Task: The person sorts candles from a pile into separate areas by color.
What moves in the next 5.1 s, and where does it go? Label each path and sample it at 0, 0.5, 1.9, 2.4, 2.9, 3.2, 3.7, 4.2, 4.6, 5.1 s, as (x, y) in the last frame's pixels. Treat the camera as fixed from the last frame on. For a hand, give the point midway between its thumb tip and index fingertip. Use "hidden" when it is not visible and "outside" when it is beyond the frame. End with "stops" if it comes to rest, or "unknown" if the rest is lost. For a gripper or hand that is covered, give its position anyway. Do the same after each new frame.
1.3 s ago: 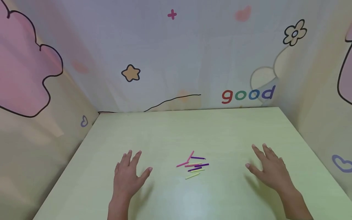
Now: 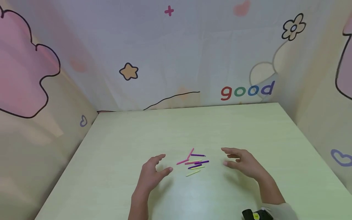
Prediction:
pink candle: (183, 162) (183, 162) (183, 162) (183, 161) (183, 162) (183, 161) (183, 161) (185, 149) (187, 142) (191, 136)
left hand: (171, 158) (176, 156) (181, 159) (181, 160) (181, 160) (180, 159) (180, 158) (181, 148) (184, 141) (188, 137)
right hand: (222, 153) (212, 152) (207, 156) (207, 158) stops

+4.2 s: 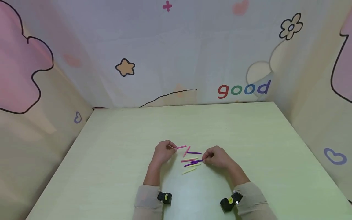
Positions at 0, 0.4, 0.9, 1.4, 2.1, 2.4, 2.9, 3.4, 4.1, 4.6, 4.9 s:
pink candle: (181, 147) (184, 140) (187, 134) (190, 129) stops
left hand: (178, 146) (181, 139) (184, 135) (186, 129) (187, 130) (187, 128) (188, 129) (190, 133) (189, 143) (188, 148) (187, 150)

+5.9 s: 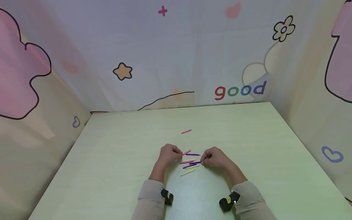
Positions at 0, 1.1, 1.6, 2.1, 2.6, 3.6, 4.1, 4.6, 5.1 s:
purple candle: (196, 163) (196, 161) (209, 157) (221, 152) (232, 148) (237, 150) stops
right hand: (202, 158) (204, 157) (215, 154) (225, 151) (236, 148) (240, 150) (241, 150) (241, 150) (239, 147)

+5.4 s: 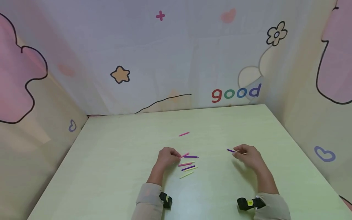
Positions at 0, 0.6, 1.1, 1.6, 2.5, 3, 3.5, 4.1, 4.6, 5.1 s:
pink candle: (184, 155) (184, 155) (184, 155) (184, 155) (184, 156) (185, 156) (184, 156) (184, 155) (183, 152) (180, 143)
left hand: (181, 155) (181, 155) (181, 155) (181, 155) (181, 155) (181, 155) (181, 155) (180, 154) (179, 150) (177, 143)
right hand: (231, 149) (221, 149) (211, 150) (205, 152) (195, 156) (195, 157) stops

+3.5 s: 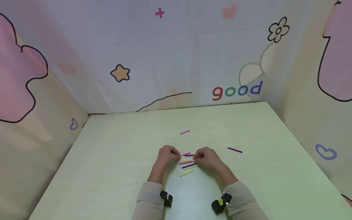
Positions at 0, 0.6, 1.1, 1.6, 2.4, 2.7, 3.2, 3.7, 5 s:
pink candle: (185, 154) (184, 153) (183, 150) (181, 142) (180, 133) stops
left hand: (181, 153) (181, 152) (180, 149) (177, 142) (177, 133) (178, 134) (178, 135) (178, 133) (181, 142)

